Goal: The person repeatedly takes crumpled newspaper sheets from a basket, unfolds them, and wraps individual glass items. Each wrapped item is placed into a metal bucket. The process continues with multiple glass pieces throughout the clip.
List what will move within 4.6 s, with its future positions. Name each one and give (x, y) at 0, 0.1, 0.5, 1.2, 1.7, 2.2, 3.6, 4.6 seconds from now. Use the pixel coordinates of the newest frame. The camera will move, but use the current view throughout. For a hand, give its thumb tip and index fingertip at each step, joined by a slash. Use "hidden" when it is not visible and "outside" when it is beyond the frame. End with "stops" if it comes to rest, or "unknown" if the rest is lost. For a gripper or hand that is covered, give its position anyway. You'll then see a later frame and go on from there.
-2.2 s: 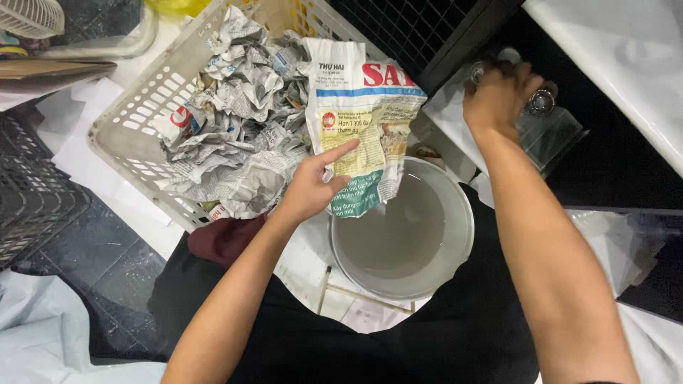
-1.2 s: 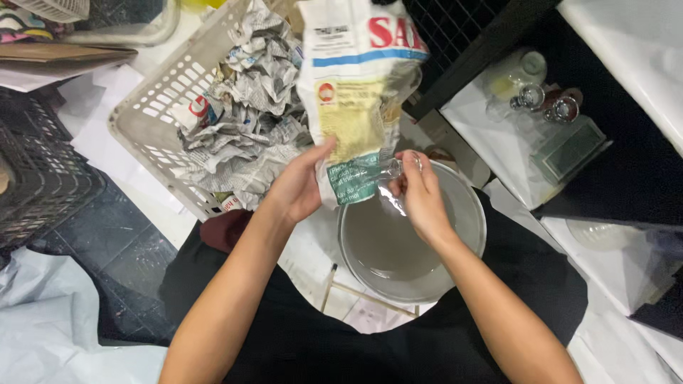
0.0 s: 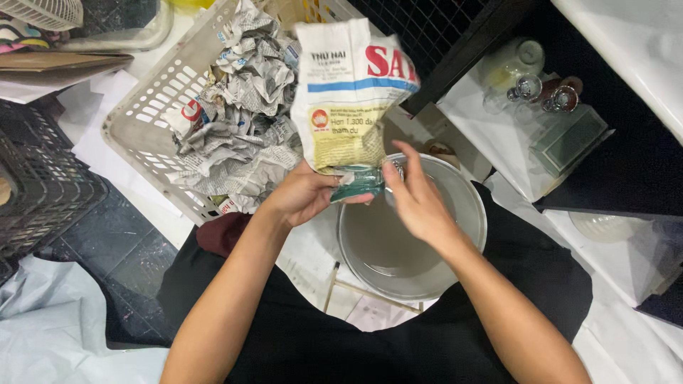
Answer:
newspaper sheet with red masthead: (350, 101) (349, 102) (359, 106) (385, 130) (407, 129) (399, 131) (385, 156) (385, 159)
small clear glass bottle: (365, 178) (366, 179) (362, 180) (380, 204) (388, 203) hidden hidden hidden
left hand: (340, 179)/(355, 149) (336, 179)/(351, 145) (330, 184)/(348, 146) (342, 198)/(358, 161) (353, 195)/(372, 172) (375, 195)/(389, 176) (364, 172)/(372, 171) (382, 199)/(376, 162)
right hand: (397, 162)/(399, 143) (410, 149)/(401, 136) (408, 157)/(395, 147) (396, 215)/(398, 170) (390, 220)/(402, 172) (405, 161)/(404, 164) (384, 190)/(388, 166) (387, 170)/(384, 158)

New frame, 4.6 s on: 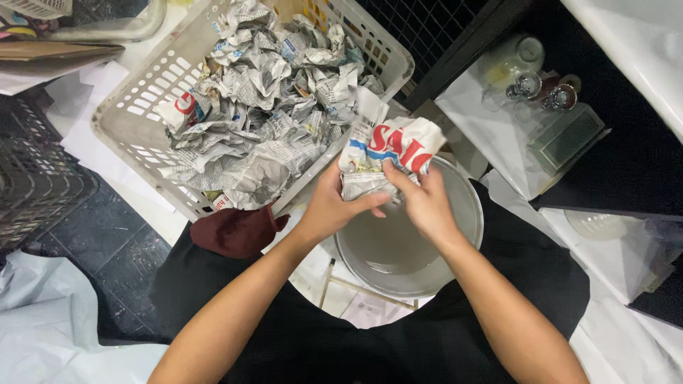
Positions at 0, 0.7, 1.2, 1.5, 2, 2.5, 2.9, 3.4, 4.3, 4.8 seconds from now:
newspaper sheet with red masthead: (386, 155) (384, 158) (384, 154) (374, 152) (373, 150) (378, 159) (372, 164) (358, 176) (358, 201) (316, 150)
left hand: (382, 195)/(377, 158) (373, 172)/(373, 154) (373, 178)/(373, 160) (365, 164)/(367, 159) (375, 185)/(372, 155) (365, 168)/(364, 161) (379, 189)/(366, 165) (379, 182)/(381, 174) (380, 222)/(371, 197) (347, 174)/(332, 154)
right hand: (388, 166)/(385, 153) (384, 180)/(388, 163) (393, 175)/(386, 167) (380, 171)/(378, 164) (390, 159)/(383, 159) (377, 183)/(377, 175) (390, 154)/(385, 172) (390, 157)/(385, 165) (375, 174)/(381, 164) (385, 158)/(382, 143)

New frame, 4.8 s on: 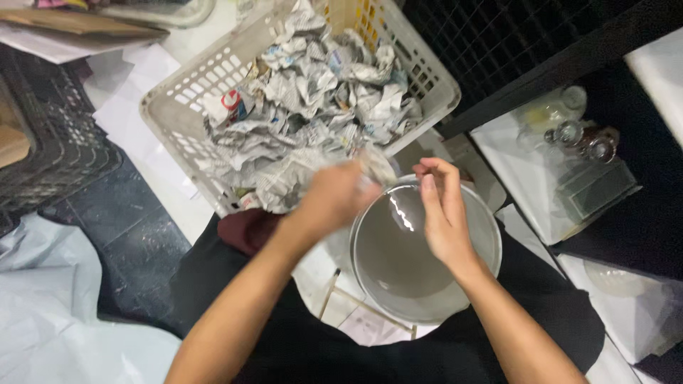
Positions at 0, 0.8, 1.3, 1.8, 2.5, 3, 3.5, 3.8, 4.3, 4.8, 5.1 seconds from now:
newspaper sheet with red masthead: (374, 169) (376, 140) (376, 136) (376, 136) hidden hidden hidden hidden hidden hidden hidden
torn newspaper sheet with blue label: (384, 107) (384, 107) (384, 107) (374, 74) (415, 174) (417, 180) (428, 163) (412, 165) (418, 132) (422, 156) (418, 148)
left hand: (381, 188)/(368, 166) (398, 137)/(393, 130) (398, 117)/(390, 119) (355, 94)/(349, 104) (392, 202)/(388, 173) (386, 183)/(395, 179) (382, 177)/(381, 168) (392, 183)/(386, 176) (359, 145)/(360, 133) (340, 128)/(343, 122) (354, 145)/(357, 121)
right hand: (425, 179)/(422, 162) (399, 188)/(393, 175) (387, 202)/(386, 187) (393, 197)/(397, 181) (439, 164)/(433, 156) (454, 159)/(446, 150) (431, 182)/(462, 149) (390, 204)/(416, 174) (464, 162)/(465, 148) (515, 142)/(519, 136) (503, 140)/(507, 125)

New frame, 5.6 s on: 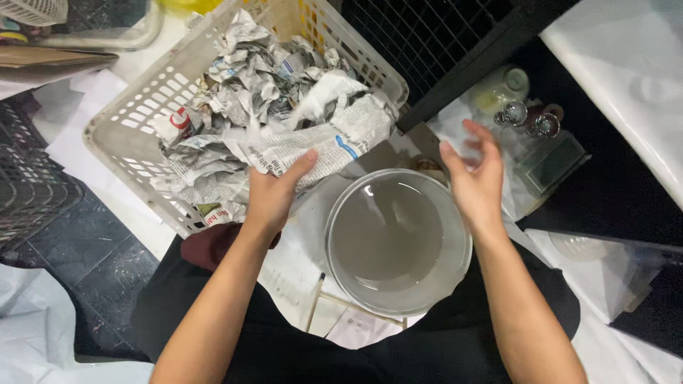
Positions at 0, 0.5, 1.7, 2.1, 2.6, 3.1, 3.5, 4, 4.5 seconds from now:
torn newspaper sheet with blue label: (318, 137) (354, 134) (351, 131) (341, 120) (338, 127) (353, 126) (365, 132) (346, 151) (354, 154)
small clear glass bottle: (506, 115) hidden (354, 205) (351, 195) (349, 197) (356, 184) (382, 175) (384, 193) (381, 191)
left hand: (310, 156)/(306, 139) (336, 169)/(347, 155) (344, 171)/(359, 163) (336, 169)/(352, 163) (334, 173)/(350, 166) (337, 174)/(340, 148) (319, 175)/(343, 141) (340, 203)/(348, 179) (334, 184)/(350, 181)
right hand: (448, 148)/(468, 124) (481, 137)/(510, 94) (351, 214)/(363, 192) (379, 185)/(377, 173) (349, 213)/(355, 176) (374, 189)/(372, 169) (405, 177)/(393, 161) (402, 187)/(394, 174) (403, 226)/(393, 174)

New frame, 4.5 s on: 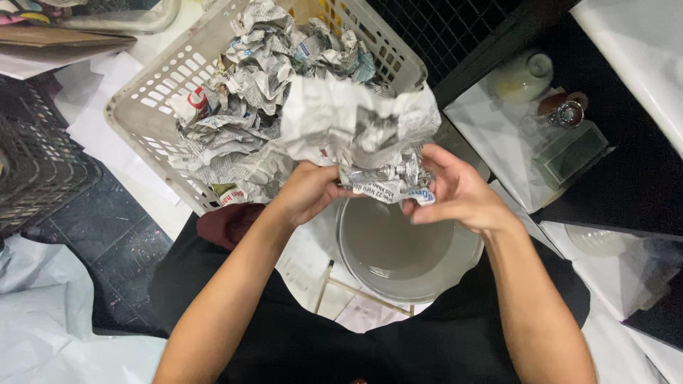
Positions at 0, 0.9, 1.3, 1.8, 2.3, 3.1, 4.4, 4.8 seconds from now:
torn newspaper sheet with blue label: (365, 137) (384, 154) (377, 158) (389, 174) (384, 173) (384, 172) (380, 186) (385, 198)
left hand: (344, 168)/(360, 165) (380, 187)/(385, 166) (364, 163)/(372, 154) (383, 190)/(387, 171) (377, 185)/(384, 179) (385, 191)/(391, 173) (390, 201)/(382, 174) (395, 208)/(384, 191)
right hand: (415, 209)/(406, 156) (404, 175)/(402, 161) (394, 187)/(395, 152) (408, 175)/(402, 169) (389, 204)/(387, 172) (398, 177)/(394, 164) (391, 177)/(391, 179) (399, 168)/(402, 184)

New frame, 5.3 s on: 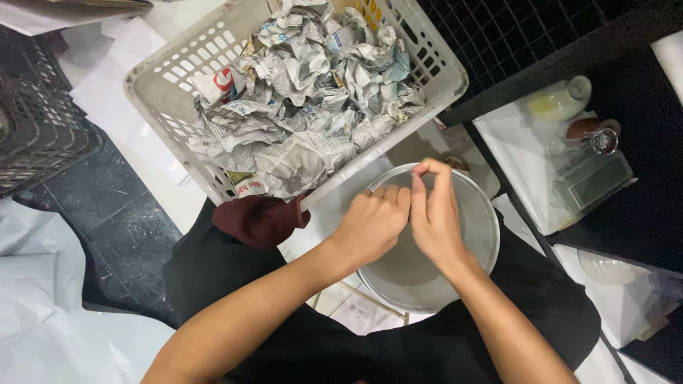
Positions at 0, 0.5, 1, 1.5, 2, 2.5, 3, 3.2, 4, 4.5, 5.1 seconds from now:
torn newspaper sheet with blue label: (406, 208) (378, 154) (376, 114) (372, 106) (372, 106) hidden hidden hidden hidden hidden hidden
light blue newspaper piece: (397, 66) (397, 66) (397, 66) (397, 66) (397, 66) (385, 49) (392, 47) (382, 40) (393, 166) (402, 173) (371, 191)
left hand: (390, 217)/(396, 205) (380, 168)/(367, 172) (389, 115)/(376, 89) (361, 69)/(367, 38) (385, 65)/(378, 37) (381, 50)/(379, 46) (399, 58)/(386, 63) (376, 35)/(369, 39) (377, 177)/(357, 133) (365, 155)/(370, 144) (381, 168)/(386, 161)
right hand: (416, 180)/(421, 167) (428, 179)/(425, 155) (386, 188)/(382, 176) (381, 189)/(381, 171) (384, 186)/(382, 172) (390, 180)/(388, 168) (391, 180)/(390, 168) (403, 170)/(402, 156) (425, 162)/(424, 150) (439, 180)/(473, 124) (378, 219)/(405, 186)

